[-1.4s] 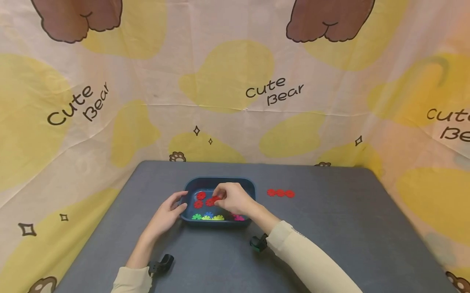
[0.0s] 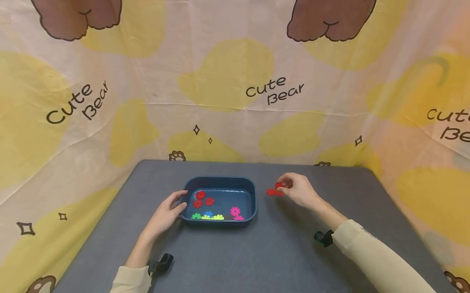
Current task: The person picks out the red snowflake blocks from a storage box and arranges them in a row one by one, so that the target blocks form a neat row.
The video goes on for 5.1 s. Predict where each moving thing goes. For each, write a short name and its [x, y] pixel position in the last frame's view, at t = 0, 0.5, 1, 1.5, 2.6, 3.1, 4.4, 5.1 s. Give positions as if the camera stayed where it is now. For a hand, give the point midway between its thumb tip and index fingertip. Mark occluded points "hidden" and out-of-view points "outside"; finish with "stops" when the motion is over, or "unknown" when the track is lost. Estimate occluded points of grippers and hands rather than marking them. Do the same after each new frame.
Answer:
red snowflake block: [280, 186] [295, 188] [298, 191] [298, 193] hidden [298, 193] stops
right hand: [275, 187] [291, 188] [294, 192] [295, 190] [260, 187] [238, 191] [205, 197] [205, 203]

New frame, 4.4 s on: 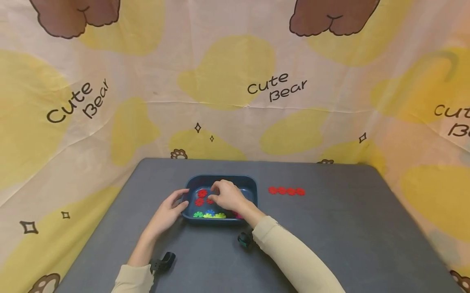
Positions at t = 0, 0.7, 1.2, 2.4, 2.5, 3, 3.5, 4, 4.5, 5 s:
red snowflake block: [210, 200] [212, 200] [214, 199] [240, 201] [242, 202] [265, 200] [291, 198] [307, 194] [311, 192] [310, 192]
right hand: [207, 196] [207, 202] [208, 204] [235, 203] [238, 205] [261, 202] [288, 201] [304, 196] [308, 192] [307, 190]

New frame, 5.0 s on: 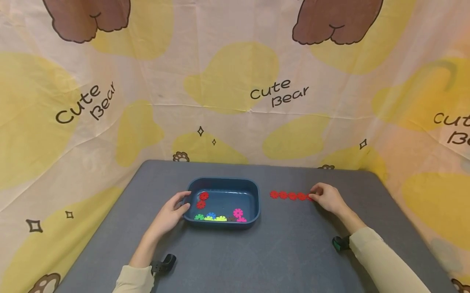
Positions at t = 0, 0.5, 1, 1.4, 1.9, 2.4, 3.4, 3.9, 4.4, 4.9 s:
right hand: [308, 195] [297, 187] [273, 184] [251, 185] [228, 188] [208, 196] [196, 204] [197, 206] [199, 207] [203, 203]

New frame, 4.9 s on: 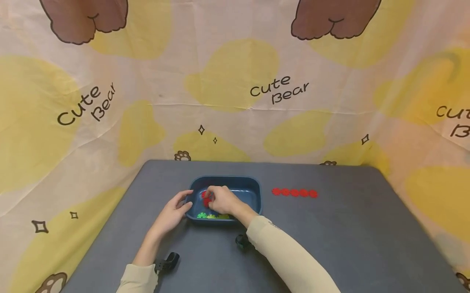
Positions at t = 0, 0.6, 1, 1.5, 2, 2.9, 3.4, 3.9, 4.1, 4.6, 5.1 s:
red snowflake block: [208, 201] [218, 199] [232, 198] [259, 197] [291, 193] [322, 193] stops
right hand: [205, 202] [215, 200] [230, 199] [257, 197] [290, 195] [321, 194] [322, 194] [315, 188] [308, 186] [284, 190] [261, 191]

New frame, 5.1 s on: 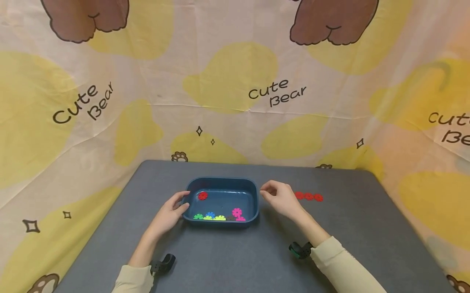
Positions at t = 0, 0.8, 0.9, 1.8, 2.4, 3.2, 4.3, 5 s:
red snowflake block: [203, 195] [203, 195] [203, 195] [203, 195] [203, 195] [204, 196] [219, 194] [244, 199]
right hand: [258, 193] [232, 192] [228, 192] [208, 190] [201, 194] [198, 201] [213, 196] [239, 201]

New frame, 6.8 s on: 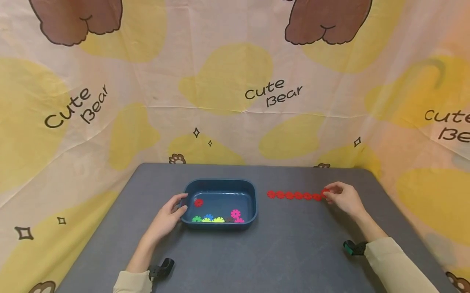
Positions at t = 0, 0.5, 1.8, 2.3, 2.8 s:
right hand: [322, 192] [323, 197] [296, 185] [263, 186] [240, 190]

